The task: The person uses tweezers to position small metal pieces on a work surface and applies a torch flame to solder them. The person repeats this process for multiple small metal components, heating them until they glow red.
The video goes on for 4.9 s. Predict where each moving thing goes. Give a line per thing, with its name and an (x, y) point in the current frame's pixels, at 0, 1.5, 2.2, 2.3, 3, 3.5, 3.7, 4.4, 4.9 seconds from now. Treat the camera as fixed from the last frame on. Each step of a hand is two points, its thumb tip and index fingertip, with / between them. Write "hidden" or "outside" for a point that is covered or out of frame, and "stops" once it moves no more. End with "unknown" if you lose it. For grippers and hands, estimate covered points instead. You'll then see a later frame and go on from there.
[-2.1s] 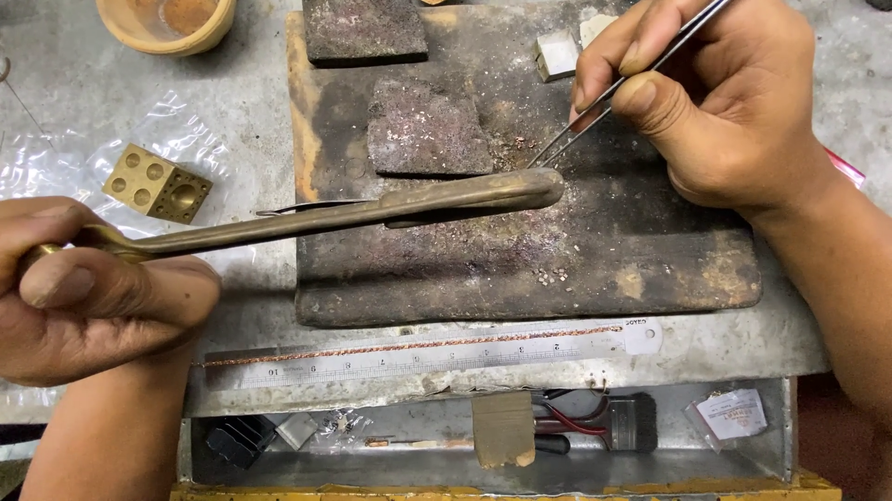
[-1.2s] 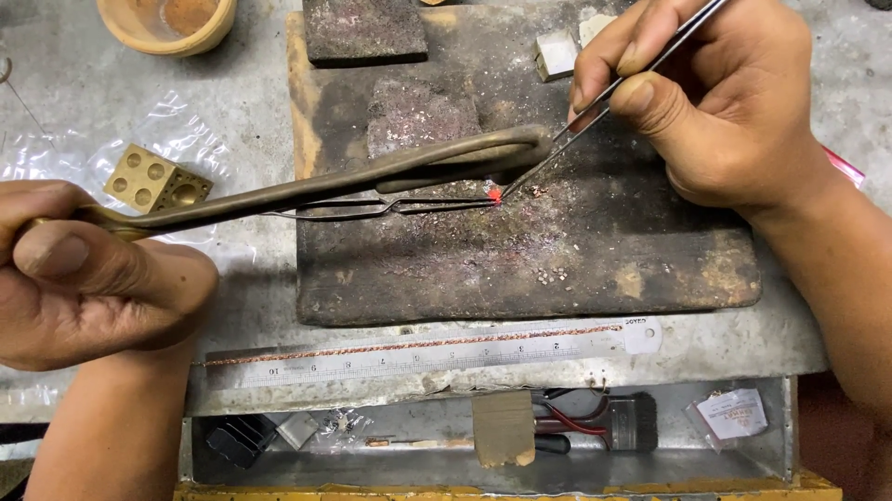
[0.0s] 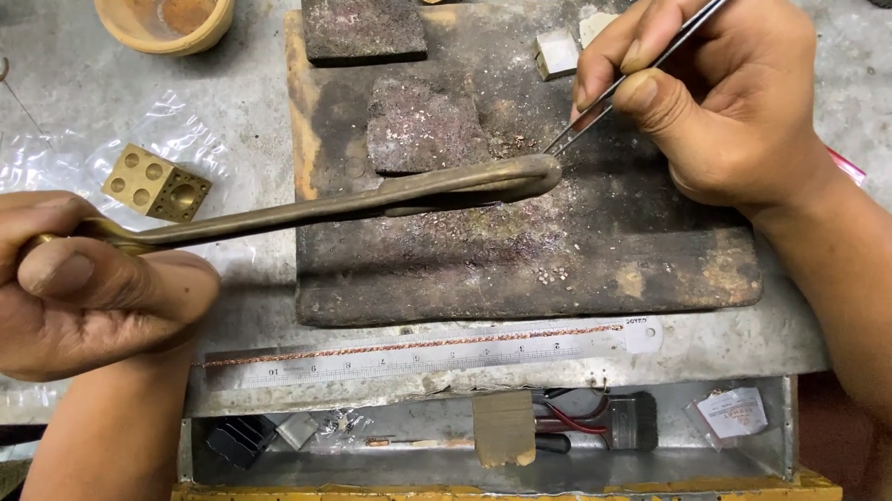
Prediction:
brass soldering torch: (279, 217) (275, 206) (253, 150) (270, 167) (304, 246) (306, 250) (304, 252) (311, 255) (311, 255)
long steel tweezers: (636, 72) (638, 69) (717, 62) (700, 78) (684, 93) stops
left hand: (36, 258)/(78, 212) (48, 232)/(93, 220) outside/(64, 170) (11, 178)/(59, 171) (134, 226)/(135, 223) (119, 224)/(124, 225) (121, 223)/(122, 220) (126, 226)/(140, 225) (142, 234)/(132, 224)
right hand: (624, 87)/(644, 60) (624, 85)/(644, 56) (710, 53)/(707, 54) (664, 91)/(685, 80) (661, 106)/(672, 106) (656, 114)/(673, 109) stops

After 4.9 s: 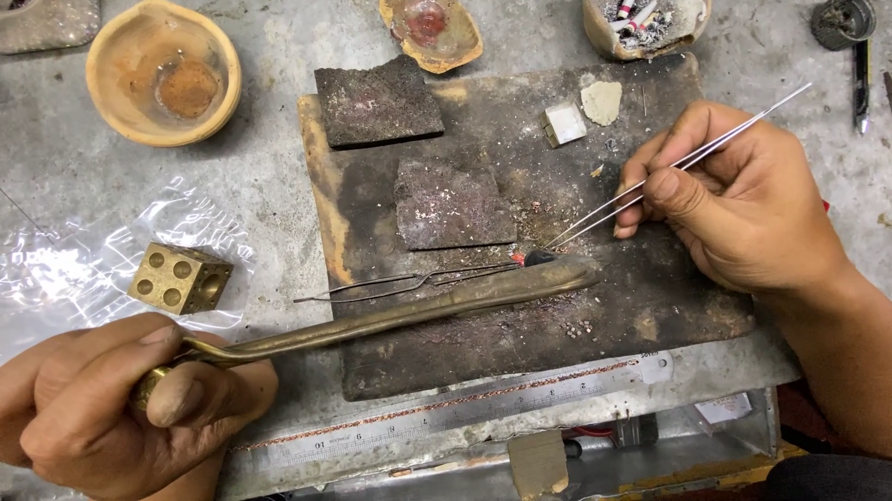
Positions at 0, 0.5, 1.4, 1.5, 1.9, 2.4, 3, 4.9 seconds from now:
brass soldering torch: (339, 331) (320, 315) (334, 327) (334, 324) (328, 319) (331, 324) outside outside
long steel tweezers: (677, 166) (676, 165) (676, 165) (676, 165) (676, 165) (672, 164) (687, 106) hidden
left hand: (177, 343)/(161, 331) (151, 353)/(138, 320) (167, 351)/(159, 326) (163, 354)/(154, 324) (159, 353)/(151, 317) (152, 364)/(146, 319) outside (320, 398)/(300, 367)
right hand: (651, 181)/(668, 176) (651, 181)/(667, 174) (651, 179)/(667, 174) (651, 178)/(666, 173) (652, 179)/(666, 174) (650, 178)/(664, 170) (681, 103)/(678, 95) unknown

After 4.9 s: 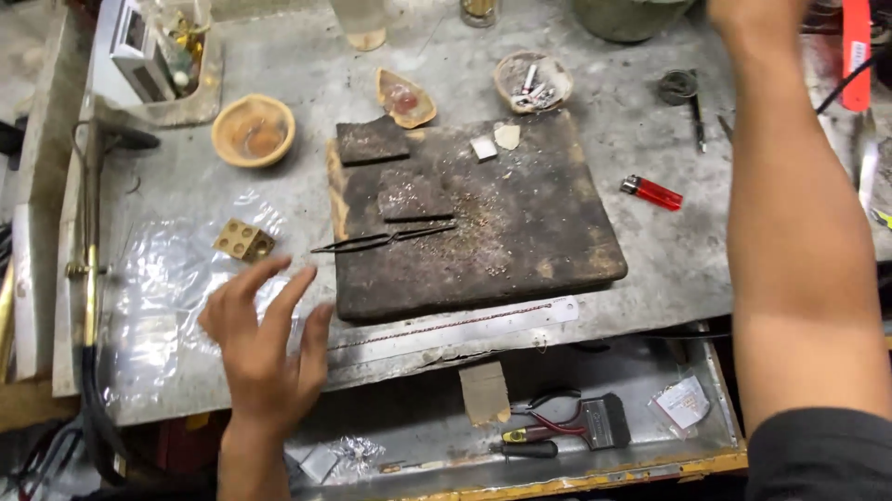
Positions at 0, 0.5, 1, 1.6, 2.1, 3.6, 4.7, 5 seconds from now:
long steel tweezers: hidden (643, 140) (562, 137) (552, 149) (616, 178) (560, 157) (632, 179) (636, 179)
left hand: (323, 301)/(312, 274) (252, 441)/(229, 428) (274, 425)/(261, 427) (272, 430)/(263, 431) (274, 437)/(264, 432) stops

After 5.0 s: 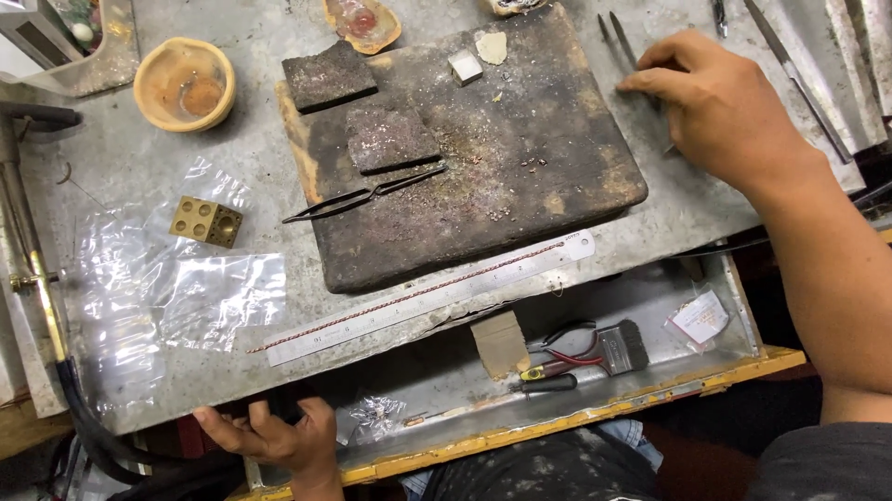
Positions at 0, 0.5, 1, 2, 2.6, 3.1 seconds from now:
long steel tweezers: (638, 77) (624, 65) stops
right hand: (666, 90)/(626, 81) (536, 192)/(477, 157) (542, 202)/(477, 158) (582, 215)/(514, 160) (611, 200)/(557, 149) (638, 199)/(626, 168)

